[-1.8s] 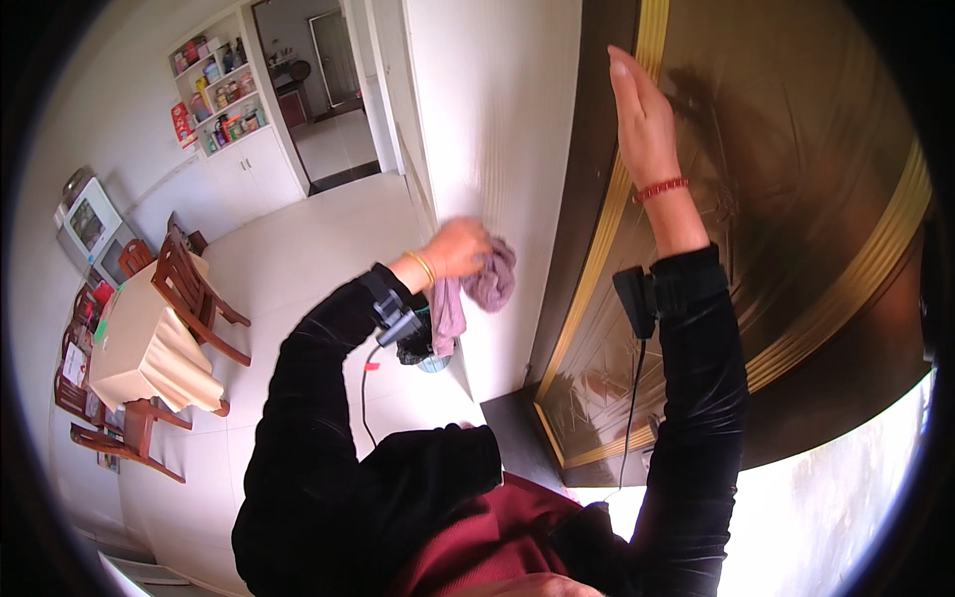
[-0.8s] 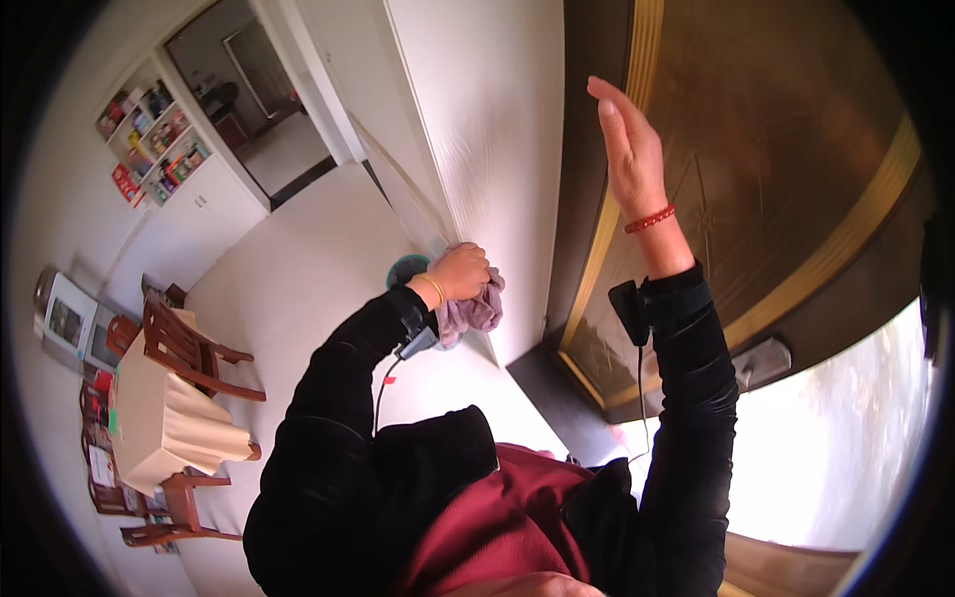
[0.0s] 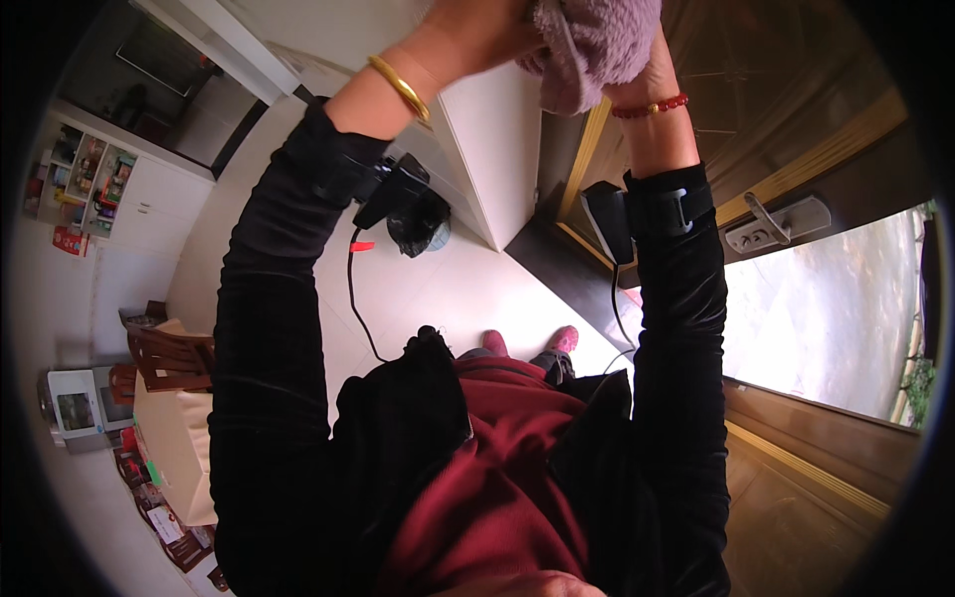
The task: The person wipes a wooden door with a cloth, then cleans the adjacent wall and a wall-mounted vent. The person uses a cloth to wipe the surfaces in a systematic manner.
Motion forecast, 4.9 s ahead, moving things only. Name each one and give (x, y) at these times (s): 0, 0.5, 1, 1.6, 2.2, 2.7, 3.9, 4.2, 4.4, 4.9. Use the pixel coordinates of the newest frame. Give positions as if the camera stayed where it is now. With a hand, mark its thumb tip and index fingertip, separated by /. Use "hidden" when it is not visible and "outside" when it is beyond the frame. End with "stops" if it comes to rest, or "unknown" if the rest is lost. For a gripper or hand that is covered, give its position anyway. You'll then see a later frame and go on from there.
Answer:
purple cleaning cloth: (591, 45) outside (424, 90) (482, 179) (482, 122) (519, 194) (498, 217) (504, 201) (501, 166) (522, 197)
left hand: (572, 19)/outside (419, 98)/(390, 60) (404, 133)/(391, 105) (436, 166)/(410, 140) (457, 155)/(412, 143) (445, 154)/(412, 143) (461, 167)/(419, 150) stops
right hand: outside outside (426, 89)/(445, 33) (464, 189)/(476, 166) (479, 99)/(483, 69) (517, 185)/(524, 174) (486, 206)/(490, 199) (496, 184)/(500, 176) (478, 182)/(473, 173) (511, 197)/(519, 187)

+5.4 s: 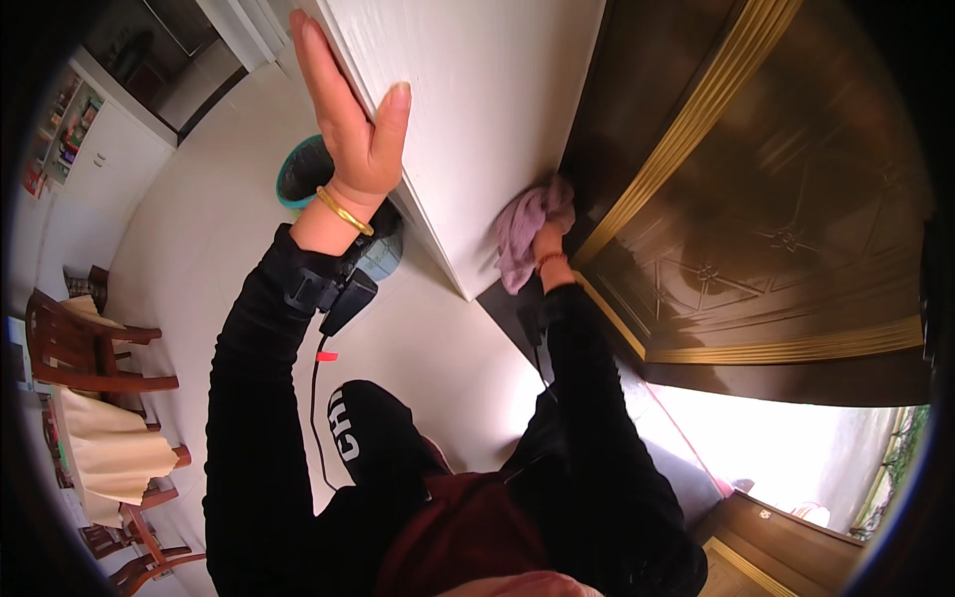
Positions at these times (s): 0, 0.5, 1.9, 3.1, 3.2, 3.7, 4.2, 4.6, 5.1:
purple cleaning cloth: (528, 227) (532, 219) (485, 276) (530, 183) (518, 234) (509, 340) (461, 226) (473, 287) (473, 169)
right hand: (540, 202)/(547, 186) (538, 206)/(549, 190) (459, 263)/(477, 263) (445, 219)/(447, 193) (458, 240)/(443, 224) (487, 315)/(486, 309) (464, 236)/(489, 201) (484, 281)/(487, 261) (486, 168)/(501, 132)

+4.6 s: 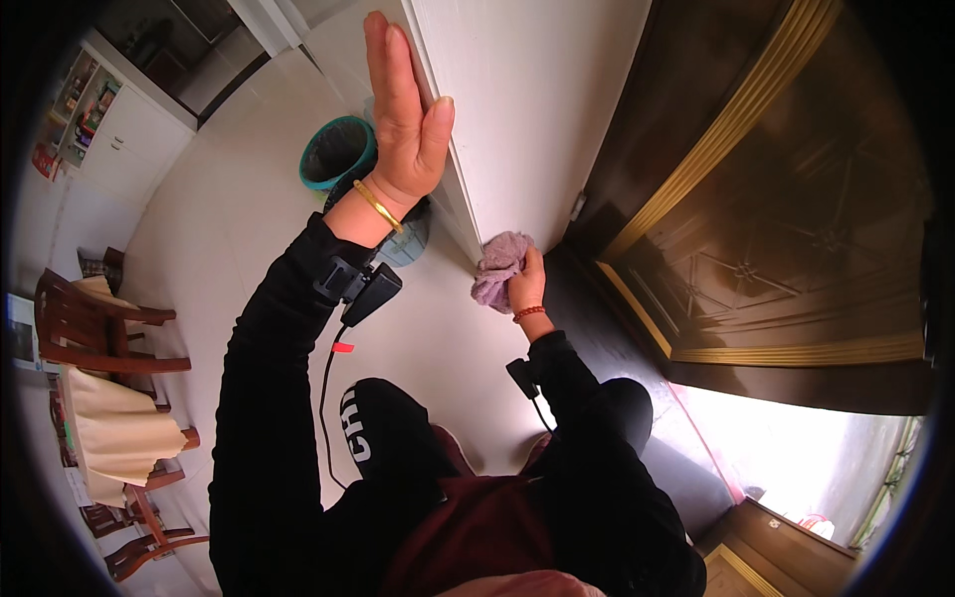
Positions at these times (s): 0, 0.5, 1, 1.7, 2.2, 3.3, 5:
purple cleaning cloth: (501, 269) (515, 130) (513, 261) (658, 18) hidden outside outside
left hand: (450, 104)/(390, 25) (446, 112)/(395, 31) (454, 118)/(396, 45) (517, 245)/(515, 235) unknown
right hand: (512, 263)/(516, 242) (529, 130)/(546, 93) (512, 238)/(509, 232) (648, 11)/(634, 8) unknown

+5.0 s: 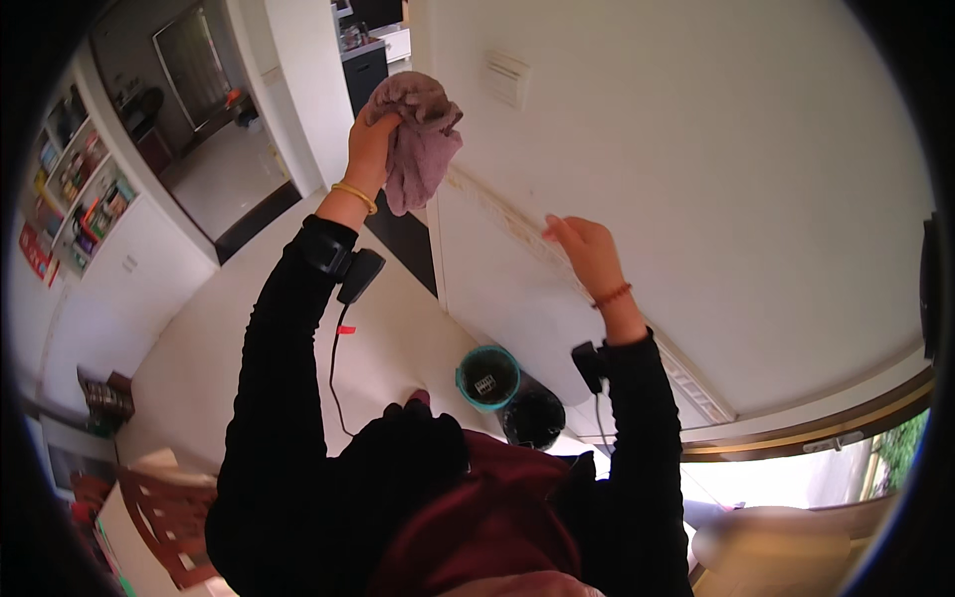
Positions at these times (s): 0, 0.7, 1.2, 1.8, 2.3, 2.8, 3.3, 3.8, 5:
purple cleaning cloth: (418, 137) (475, 101) (495, 128) (490, 114) (470, 127) (474, 135) (463, 158) (499, 154) (492, 164)
left hand: (398, 110)/(399, 92) (469, 110)/(482, 75) (497, 120)/(504, 86) (501, 120)/(507, 93) (479, 93)/(468, 80) (481, 94)/(470, 82) (461, 122)/(483, 127) (520, 107)/(498, 133) (528, 119)/(508, 143)
right hand: (554, 221)/(552, 238) (535, 113)/(528, 135) (538, 125)/(536, 146) (533, 128)/(534, 148) (524, 118)/(519, 141) (525, 119)/(519, 141) (472, 159)/(506, 146) (533, 122)/(562, 117) (535, 134)/(551, 130)

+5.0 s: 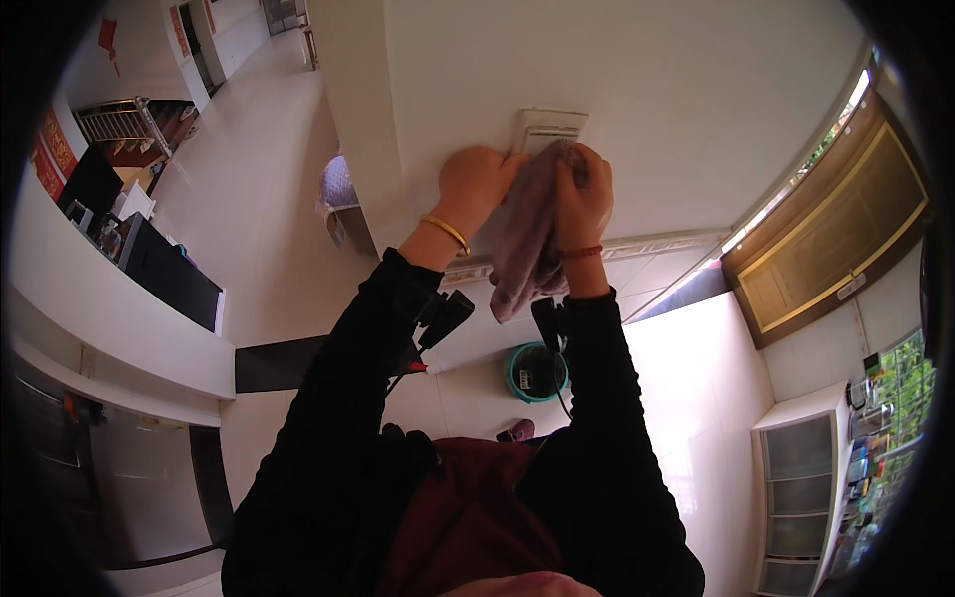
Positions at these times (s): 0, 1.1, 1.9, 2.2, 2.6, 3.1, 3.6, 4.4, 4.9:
purple cleaning cloth: (531, 227) (522, 230) (526, 245) (522, 218) (512, 234) (519, 240) (527, 233) (525, 222) (514, 233)
right hand: (562, 168)/(571, 154) (566, 170)/(578, 158) (558, 181)/(564, 165) (539, 165)/(543, 149) (531, 172)/(532, 154) (550, 168)/(556, 154) (556, 160)/(562, 147) (559, 143)/(570, 134) (538, 156)/(551, 149)

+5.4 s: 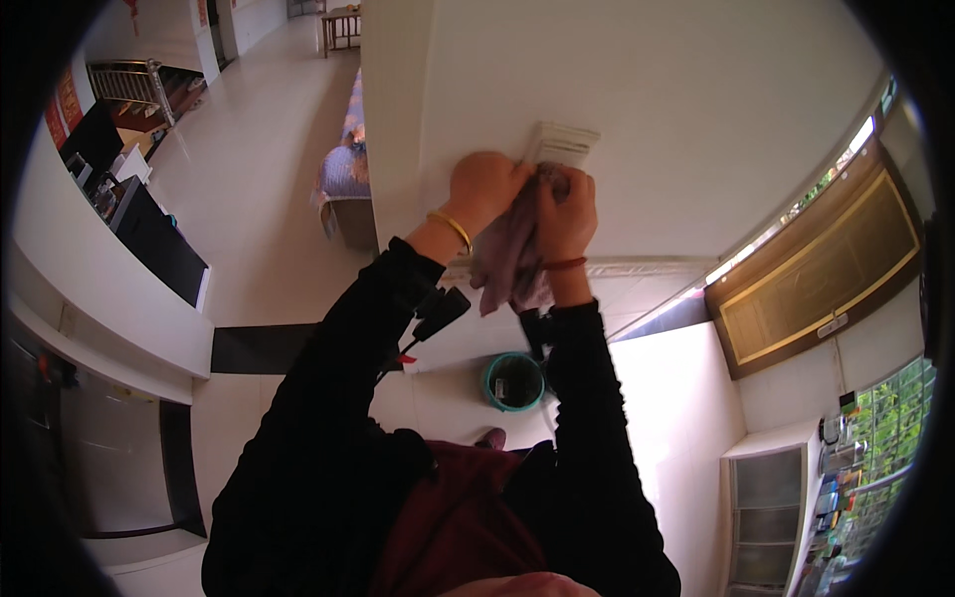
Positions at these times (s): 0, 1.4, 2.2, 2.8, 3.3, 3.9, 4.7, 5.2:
purple cleaning cloth: (512, 243) (515, 248) (506, 248) (529, 255) (556, 220) (546, 230) (543, 221) (551, 216)
left hand: (532, 168)/(502, 185) (512, 197)/(496, 202) (511, 204)/(495, 205) (530, 184)/(495, 210) (538, 164)/(508, 209) (539, 161)/(511, 201) (527, 163)/(491, 191) (520, 159)/(498, 206)
right hand: (547, 178)/(556, 170) (554, 189)/(563, 186) (538, 180)/(553, 176) (571, 193)/(583, 187) (577, 146)/(582, 138) (567, 148)/(573, 138) (562, 128)/(567, 121) (529, 133)/(530, 119)

